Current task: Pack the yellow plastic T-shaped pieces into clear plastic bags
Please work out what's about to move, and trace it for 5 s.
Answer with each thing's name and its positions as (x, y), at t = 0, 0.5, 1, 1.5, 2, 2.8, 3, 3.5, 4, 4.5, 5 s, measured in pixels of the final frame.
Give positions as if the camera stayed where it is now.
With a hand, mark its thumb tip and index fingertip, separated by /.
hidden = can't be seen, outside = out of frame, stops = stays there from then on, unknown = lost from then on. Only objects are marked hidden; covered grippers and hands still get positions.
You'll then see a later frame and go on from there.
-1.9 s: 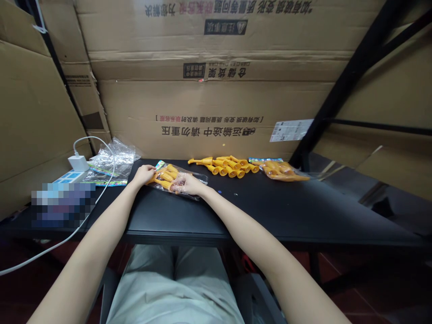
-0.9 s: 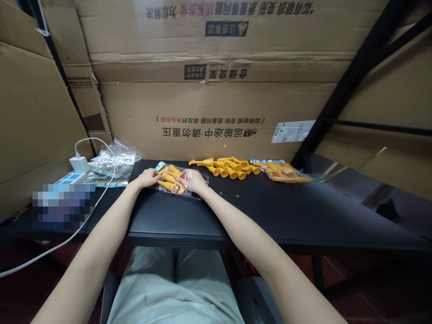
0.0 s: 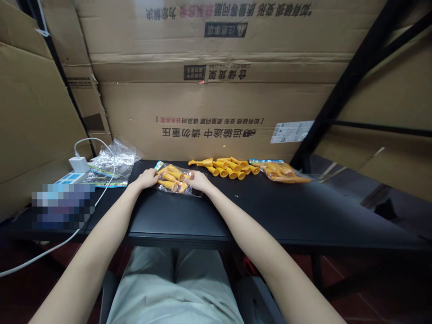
clear plastic bag filled with yellow pieces: (175, 179) (175, 178) (174, 177) (174, 178) (176, 179) (170, 176) (166, 174) (166, 173) (170, 175) stops
yellow plastic T-shaped piece: (212, 170) (212, 170) (212, 170) (212, 170) (212, 170) (211, 169) (211, 168) (208, 164) (193, 163) (192, 175) (187, 173)
left hand: (159, 176)/(158, 177) (158, 176)/(158, 176) (156, 174)/(156, 175) (157, 175)/(158, 176) (157, 174)/(158, 176) (148, 172)/(150, 173) (145, 172)/(145, 171) (146, 172)/(146, 172) (150, 172)/(150, 172) stops
right hand: (185, 180)/(185, 180) (188, 179)/(184, 176) (173, 186)/(174, 184) (171, 188)/(168, 184) unknown

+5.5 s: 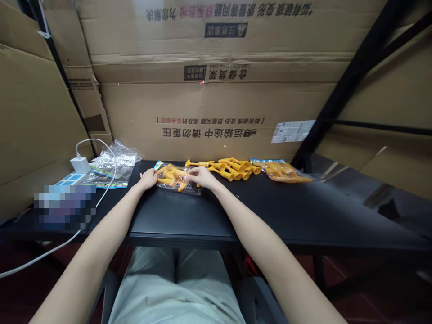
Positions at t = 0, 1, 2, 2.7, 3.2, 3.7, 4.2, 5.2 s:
clear plastic bag filled with yellow pieces: (175, 178) (176, 179) (176, 177) (171, 178) (169, 185) (172, 192) stops
left hand: (156, 173)/(158, 175) (160, 165)/(159, 175) (161, 167)/(159, 175) (155, 168)/(160, 170) (153, 166)/(155, 169) (162, 171)/(162, 173) stops
right hand: (185, 178)/(185, 176) (186, 177)/(187, 179) (183, 178)/(186, 174) (182, 177)/(185, 180) (194, 169)/(199, 179) (193, 175)/(194, 173) (186, 175)/(189, 172) (190, 174)/(192, 172)

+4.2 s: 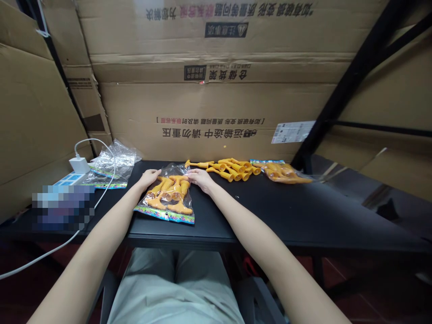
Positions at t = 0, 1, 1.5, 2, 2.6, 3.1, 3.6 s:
clear plastic bag filled with yellow pieces: (169, 194) (170, 194) (172, 196) (172, 196) (172, 198) (177, 201) (179, 203)
left hand: (164, 171)/(162, 176) (161, 173)/(158, 172) (158, 175)/(156, 174) (154, 177)/(158, 177) (158, 174)/(164, 176) (166, 172)/(171, 175) (168, 171)/(173, 174)
right hand: (186, 176)/(188, 173) (189, 175)/(192, 172) (192, 178)/(193, 176) (196, 178)/(193, 180) (186, 174)/(197, 185) (182, 173)/(192, 179) (180, 180)/(188, 183)

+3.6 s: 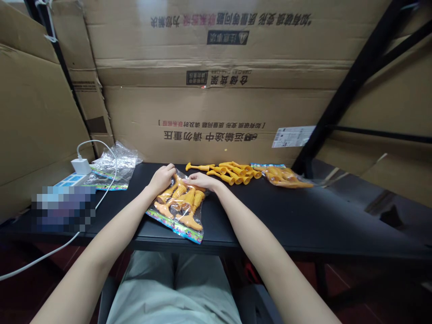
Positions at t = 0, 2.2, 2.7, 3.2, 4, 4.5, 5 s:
clear plastic bag filled with yellow pieces: (180, 206) hidden (286, 173) (285, 173) (288, 175) stops
clear plastic bag with colorful header: hidden (116, 169) (116, 169) (116, 169) (126, 168) (155, 167) (159, 168)
left hand: (169, 173)/(174, 177) (156, 172)/(161, 168) (156, 172)/(161, 167) (152, 175)/(154, 169) (151, 176)/(145, 175) (158, 182)/(169, 177) (158, 180)/(167, 176)

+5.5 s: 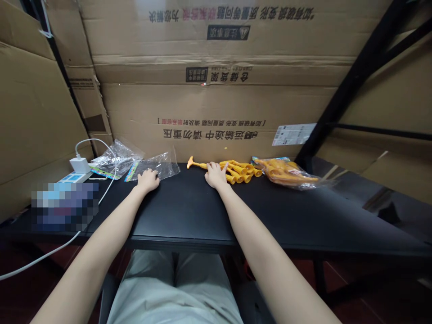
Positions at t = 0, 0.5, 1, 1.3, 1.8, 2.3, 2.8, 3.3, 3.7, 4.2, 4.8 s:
clear plastic bag with colorful header: (155, 167) (155, 169) (155, 170) (155, 170) (155, 171) (156, 172) (162, 174) (166, 174) (174, 174) (176, 175) (179, 177)
yellow plastic T-shaped piece: (200, 165) (200, 165) (199, 167) (198, 166) (184, 177) (181, 175) (176, 181) (172, 176) stops
left hand: (157, 178)/(158, 176) (157, 178)/(160, 174) (157, 175)/(156, 178) (168, 177)/(160, 177) (169, 180)/(162, 177) (169, 180)/(170, 182) (165, 171)/(164, 174) (141, 169)/(141, 170) (147, 170)/(151, 171) (149, 171)/(154, 168) (150, 171)/(156, 168)
right hand: (208, 172)/(205, 165) (206, 172)/(206, 164) (206, 172)/(206, 167) (204, 171)/(204, 167) (194, 181)/(191, 174) (187, 180)/(186, 173) (179, 186)/(180, 180) (179, 182)/(180, 177) (179, 184)/(180, 177) (182, 186)/(183, 182) (179, 187)/(178, 181)

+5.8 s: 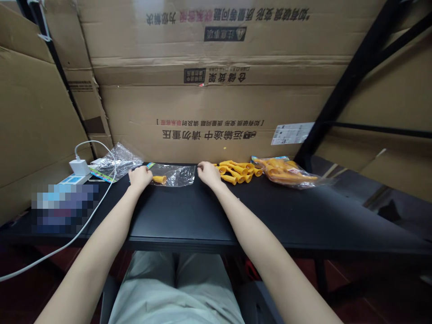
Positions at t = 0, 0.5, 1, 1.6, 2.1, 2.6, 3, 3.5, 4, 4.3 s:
clear plastic bag with colorful header: (170, 176) (165, 175) (161, 175) (167, 179) (169, 178) (181, 183) (180, 181) (180, 181) (178, 180) (176, 179)
yellow plastic T-shaped piece: (157, 179) (156, 179) (154, 178) (163, 182) (164, 181) (169, 184) stops
yellow plastic T-shaped piece: (219, 168) (213, 167) (184, 175) (177, 175) (177, 175) (176, 173) (175, 173) stops
left hand: (148, 172)/(149, 173) (152, 172)/(148, 175) (149, 172)/(150, 171) (160, 174)/(158, 170) (160, 174)/(158, 171) (160, 172)/(166, 169) (159, 174)/(165, 174) (156, 173)/(162, 173) (161, 177)/(167, 174) (159, 177)/(165, 173)
right hand: (198, 169)/(195, 168) (217, 168)/(218, 166) (191, 178)/(189, 171) (181, 178)/(183, 178) (181, 182)/(182, 183) (183, 179)/(181, 177) (184, 177)/(185, 175) (174, 188)/(175, 189) (178, 182)/(178, 184) (183, 180)/(180, 179)

